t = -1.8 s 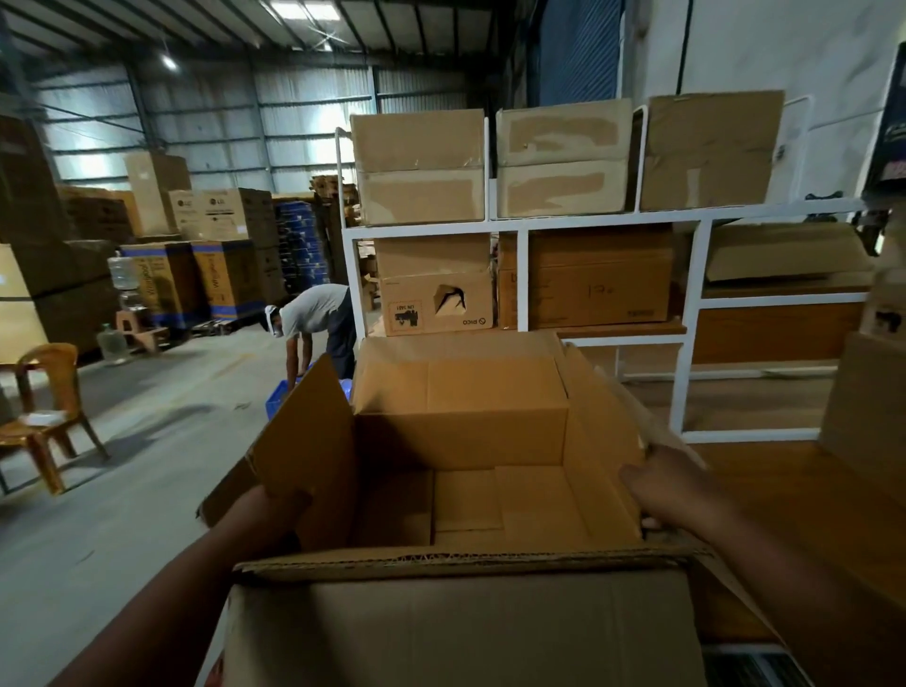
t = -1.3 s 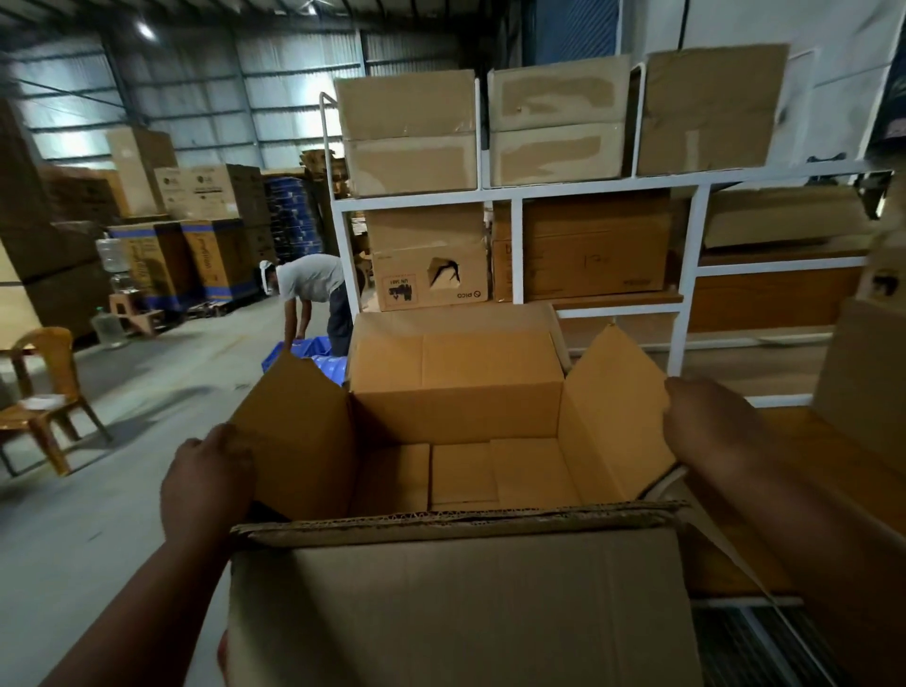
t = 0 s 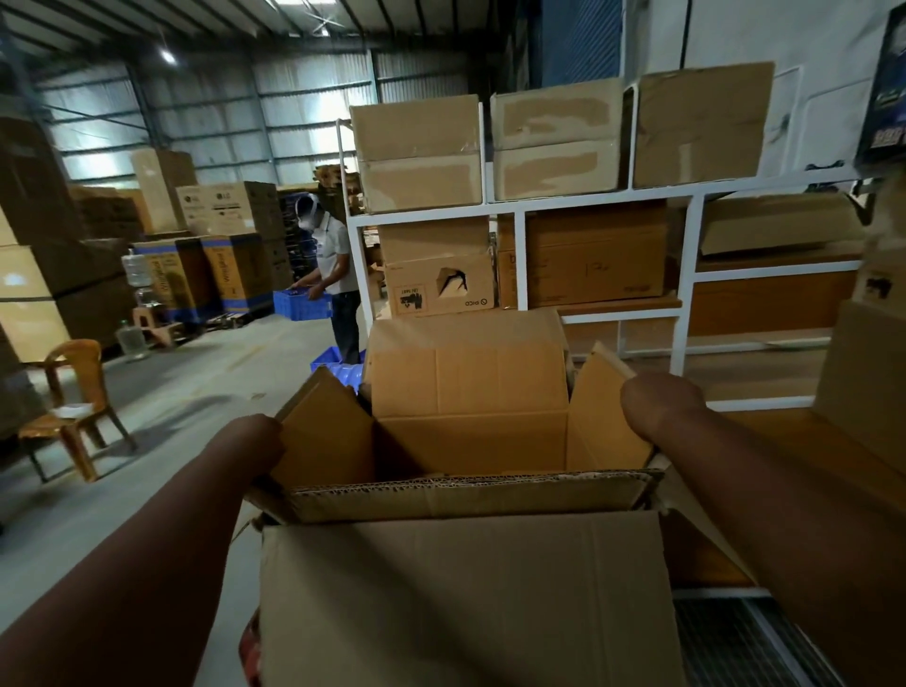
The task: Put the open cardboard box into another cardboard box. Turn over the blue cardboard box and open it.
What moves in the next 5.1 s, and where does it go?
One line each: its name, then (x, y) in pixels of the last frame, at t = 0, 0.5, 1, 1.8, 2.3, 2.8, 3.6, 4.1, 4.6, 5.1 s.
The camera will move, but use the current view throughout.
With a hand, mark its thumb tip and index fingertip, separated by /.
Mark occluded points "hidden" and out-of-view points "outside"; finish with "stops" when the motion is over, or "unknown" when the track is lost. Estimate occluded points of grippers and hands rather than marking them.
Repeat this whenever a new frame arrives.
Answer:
open brown cardboard box with orange-toned interior: (467, 436) (469, 437) (451, 433) (697, 381) stops
blue printed tape carton: (886, 99) (886, 99) (886, 99) (886, 99) (886, 99) (886, 99) (886, 99) (886, 99) outside outside
left hand: (271, 444)/(273, 439) (369, 427)/(360, 394) (627, 435)/(616, 416) outside outside outside outside outside outside outside
right hand: (651, 405)/(647, 401) (602, 398)/(591, 379) (632, 410)/(637, 386) outside outside outside outside outside outside outside

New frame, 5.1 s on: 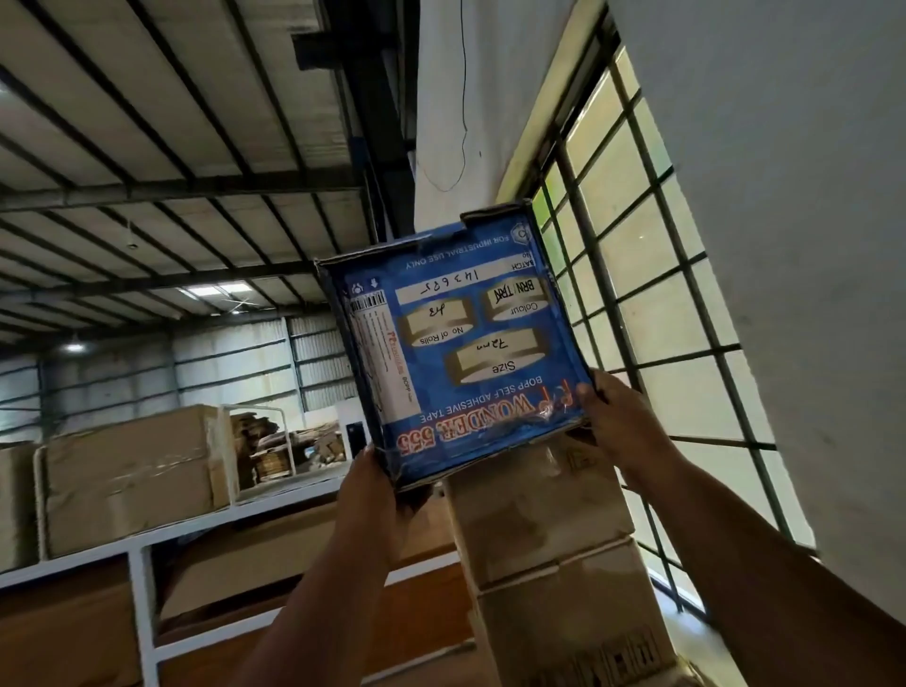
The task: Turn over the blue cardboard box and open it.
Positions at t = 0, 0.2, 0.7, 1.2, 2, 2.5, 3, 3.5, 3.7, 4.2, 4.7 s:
blue printed tape carton: (456, 343) (383, 329) (154, 481) outside outside outside outside outside outside outside outside
left hand: (390, 451)/(400, 448) (327, 455)/(329, 446) outside/(48, 620) outside outside outside outside outside outside outside outside
right hand: (581, 386)/(569, 382) (521, 376)/(508, 367) (314, 543)/(300, 525) outside outside outside outside outside outside outside outside

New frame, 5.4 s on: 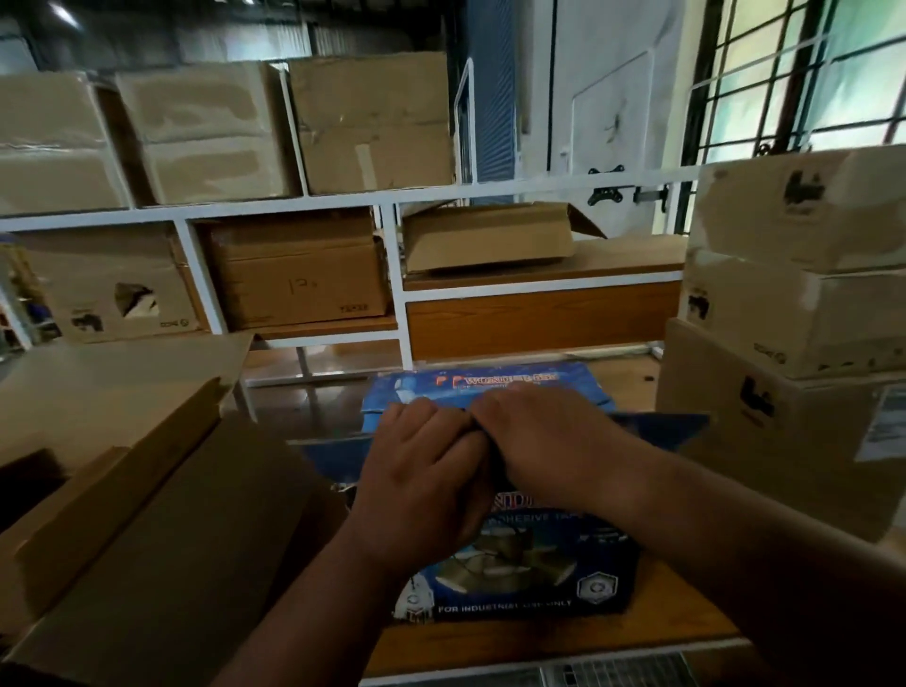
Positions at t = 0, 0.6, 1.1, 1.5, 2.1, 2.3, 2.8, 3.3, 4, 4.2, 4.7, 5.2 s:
blue printed tape carton: (510, 489) (496, 501) (504, 495) (503, 486) (492, 488) (502, 472) (571, 463) (606, 453) (495, 482) (478, 479) (496, 483) (526, 463)
left hand: (485, 456)/(478, 448) (495, 485)/(469, 501) (501, 425)/(502, 398) (507, 406)/(497, 382) (538, 452)/(522, 458) (557, 414)/(550, 398) (743, 402)/(717, 407) (558, 422)/(562, 428) (375, 493)/(367, 495) (372, 498)/(375, 511) (364, 473)/(372, 499) (368, 456)/(361, 479)
right hand: (479, 445)/(471, 426) (512, 517)/(522, 520) (520, 428)/(519, 381) (531, 427)/(544, 412) (589, 515)/(600, 492) (604, 484)/(627, 444) (693, 505)/(704, 468) (600, 470)/(599, 434) (354, 457)/(359, 398) (335, 487)/(323, 475) (629, 468)/(630, 501) (643, 406)/(641, 428)

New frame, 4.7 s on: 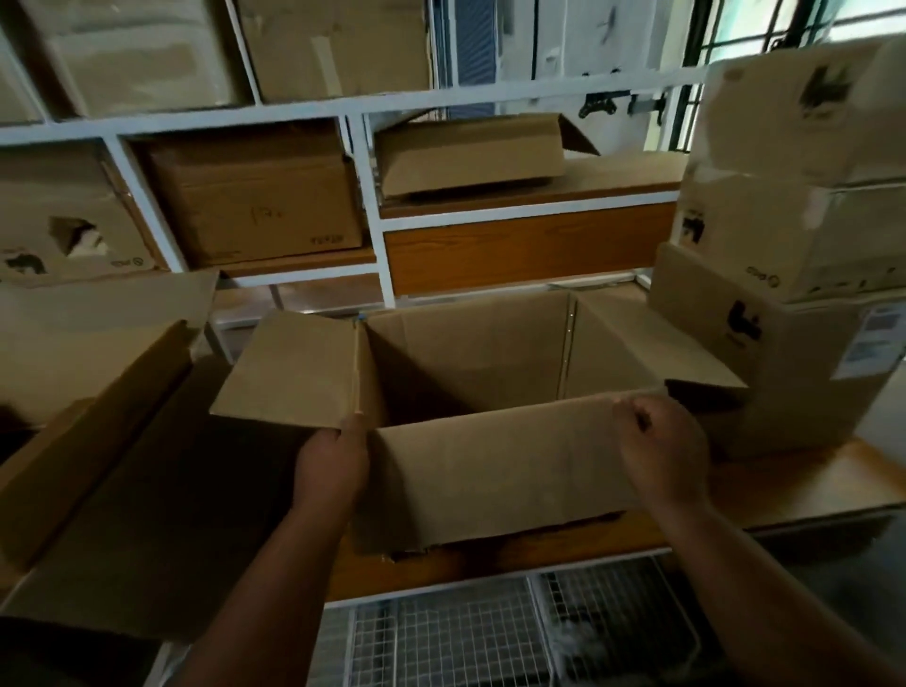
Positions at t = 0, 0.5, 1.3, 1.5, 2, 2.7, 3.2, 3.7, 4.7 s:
open brown cardboard box with orange-toned interior: (71, 446) (71, 446) (71, 446) (71, 446) (71, 446) (71, 446) (71, 446) (71, 446) outside
blue printed tape carton: (488, 418) (518, 397) (243, 195) (71, 192) outside outside outside outside outside
left hand: (352, 412)/(362, 437) (355, 395)/(350, 418) outside outside outside outside outside outside outside
right hand: (622, 398)/(623, 430) (637, 336)/(631, 358) (453, 97)/(454, 135) (298, 74)/(308, 107) (85, 54)/(100, 91) outside outside outside outside

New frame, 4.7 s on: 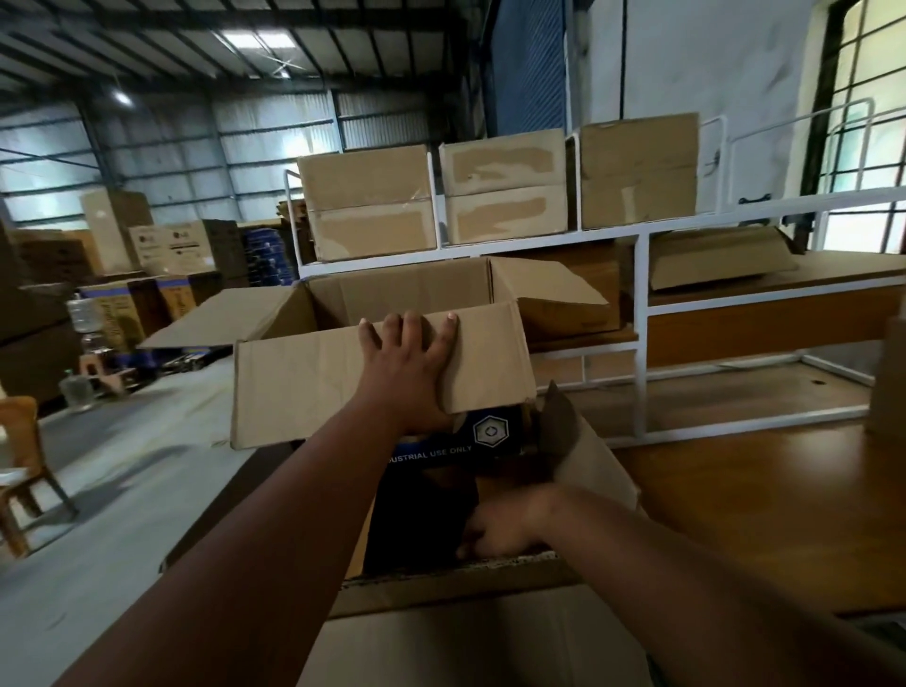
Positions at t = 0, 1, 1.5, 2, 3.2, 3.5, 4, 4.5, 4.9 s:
open brown cardboard box with orange-toned interior: (432, 524) (470, 525) (470, 525) (470, 525) (410, 544) (413, 589) (379, 593) hidden hidden
blue printed tape carton: (396, 368) (402, 372) (411, 381) (403, 373) (421, 405) (406, 473) (398, 482) (396, 500) (364, 525)
left hand: (463, 421)/(449, 315) (488, 418)/(465, 318) (466, 446)/(437, 348) (429, 454)/(415, 420) (251, 547)/(241, 527) (265, 551)/(242, 524) (272, 489)/(260, 515) (269, 498)/(255, 532) (300, 556)/(263, 558)
right hand: (462, 550)/(463, 542) (489, 369)/(485, 326) (440, 331)/(447, 321) (417, 358)/(428, 356) (410, 319)/(432, 342) (394, 384)/(415, 399) (383, 485)/(412, 422) (327, 575)/(367, 483) (311, 591)/(355, 515)

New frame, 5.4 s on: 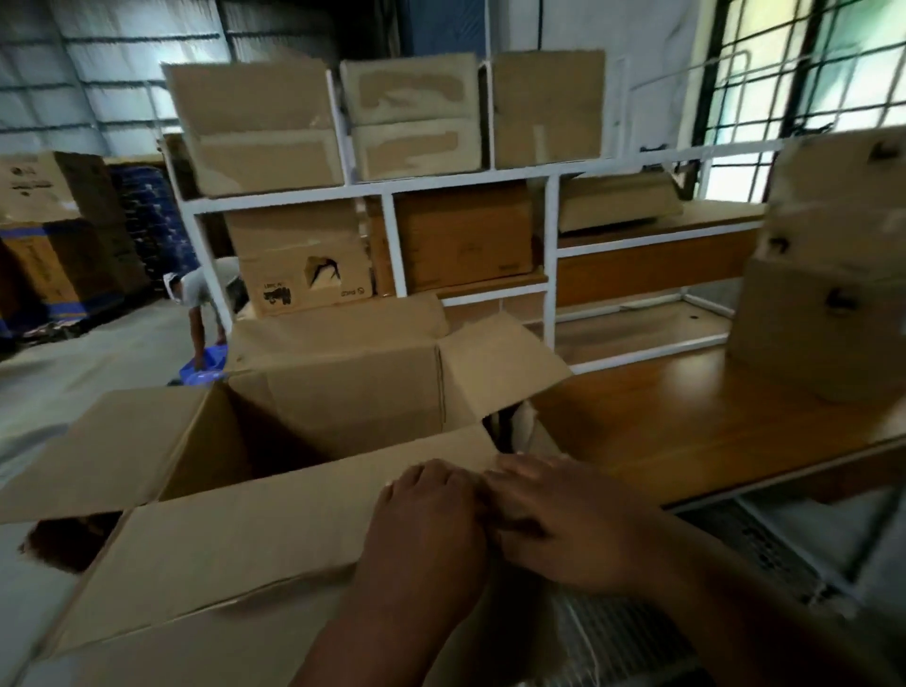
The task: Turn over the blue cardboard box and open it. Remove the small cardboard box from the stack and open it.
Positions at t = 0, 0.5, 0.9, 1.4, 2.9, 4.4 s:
small taped cardboard box: (842, 167) (842, 167) (842, 167) (842, 167) (817, 172) (735, 334)
left hand: (481, 507)/(485, 499) outside outside outside/(880, 288) (869, 199)/(854, 169) (713, 410)/(711, 412)
right hand: (482, 536)/(472, 466) outside outside outside outside (784, 390)/(772, 381)

